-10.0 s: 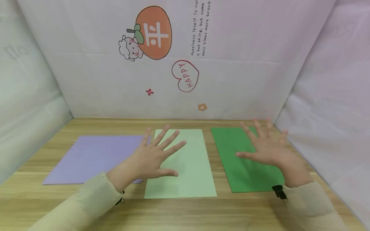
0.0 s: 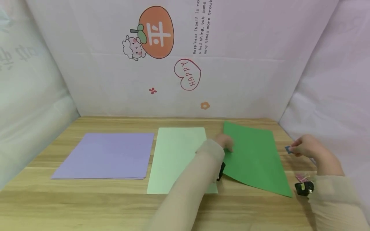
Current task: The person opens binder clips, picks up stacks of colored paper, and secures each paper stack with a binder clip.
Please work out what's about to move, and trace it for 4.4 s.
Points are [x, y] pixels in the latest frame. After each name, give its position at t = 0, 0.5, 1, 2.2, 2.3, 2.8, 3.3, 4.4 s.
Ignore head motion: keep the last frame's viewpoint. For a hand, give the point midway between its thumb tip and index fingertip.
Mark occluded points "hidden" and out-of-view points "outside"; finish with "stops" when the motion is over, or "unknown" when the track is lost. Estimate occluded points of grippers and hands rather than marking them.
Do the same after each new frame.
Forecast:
dark green paper stack: [253, 157] [253, 157] [242, 150] [222, 128] [219, 125] [202, 111] [190, 102] [195, 108]
blue binder clip: hidden hidden hidden [270, 108] [267, 105] [253, 100] [238, 106] [237, 109]
left hand: [234, 148] [230, 149] [219, 142] [193, 124] [191, 123] [170, 114] [158, 111] [165, 115]

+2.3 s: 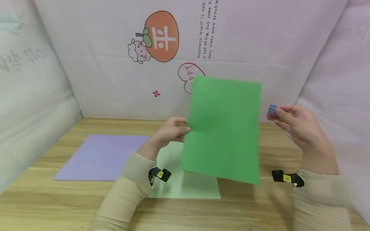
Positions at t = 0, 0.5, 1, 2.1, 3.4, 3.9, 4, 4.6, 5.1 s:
dark green paper stack: [223, 128] [207, 114] [194, 105] [199, 111] [204, 114] [214, 115] [217, 114] [233, 117] [244, 128]
blue binder clip: [272, 110] [259, 105] [243, 110] [242, 113] [240, 112] [250, 112] [252, 111] [266, 112] [273, 123]
left hand: [194, 126] [174, 117] [163, 113] [169, 118] [174, 122] [178, 124] [180, 124] [199, 125] [217, 132]
right hand: [278, 112] [266, 106] [249, 110] [248, 113] [247, 112] [258, 111] [260, 110] [273, 112] [279, 123]

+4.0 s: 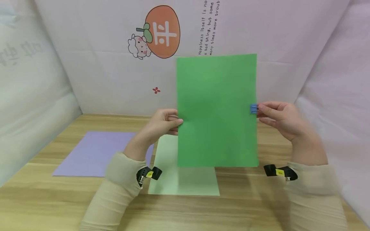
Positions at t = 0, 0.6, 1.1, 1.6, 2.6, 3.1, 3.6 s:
dark green paper stack: [217, 112] [234, 115] [245, 127] [250, 140] [251, 161] stops
blue binder clip: [254, 109] [268, 110] [274, 121] [275, 136] [273, 153] stops
left hand: [180, 121] [200, 123] [218, 130] [226, 142] [229, 158] [229, 161] [226, 154]
right hand: [262, 108] [275, 111] [280, 122] [280, 137] [280, 155] stops

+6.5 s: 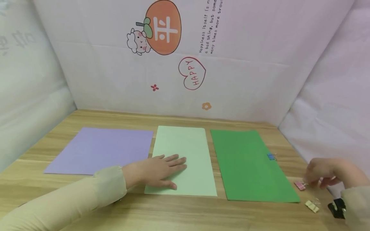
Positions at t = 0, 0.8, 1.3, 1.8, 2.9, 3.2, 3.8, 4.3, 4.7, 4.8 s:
pink binder clip: hidden hidden [284, 154] [262, 139] [234, 123] [231, 121] stops

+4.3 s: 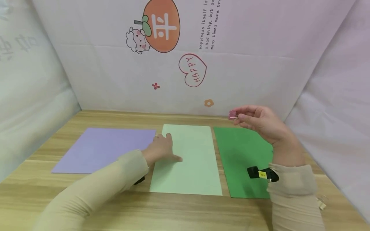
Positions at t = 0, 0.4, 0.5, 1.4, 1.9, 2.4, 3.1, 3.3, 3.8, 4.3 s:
pale green paper stack: [187, 157] [186, 158] [186, 158] [188, 158] [188, 158] [191, 145] [195, 119] [194, 116] stops
pink binder clip: [232, 115] [234, 115] [233, 116] [238, 114] [239, 113] [243, 109] [248, 107] [249, 105] [243, 106] [239, 108]
left hand: [178, 149] [180, 146] [180, 146] [171, 140] [173, 146] [172, 133] [170, 114] stops
right hand: [238, 116] [239, 116] [238, 116] [243, 114] [244, 113] [249, 109] [255, 106] [255, 105] [250, 104] [246, 105]

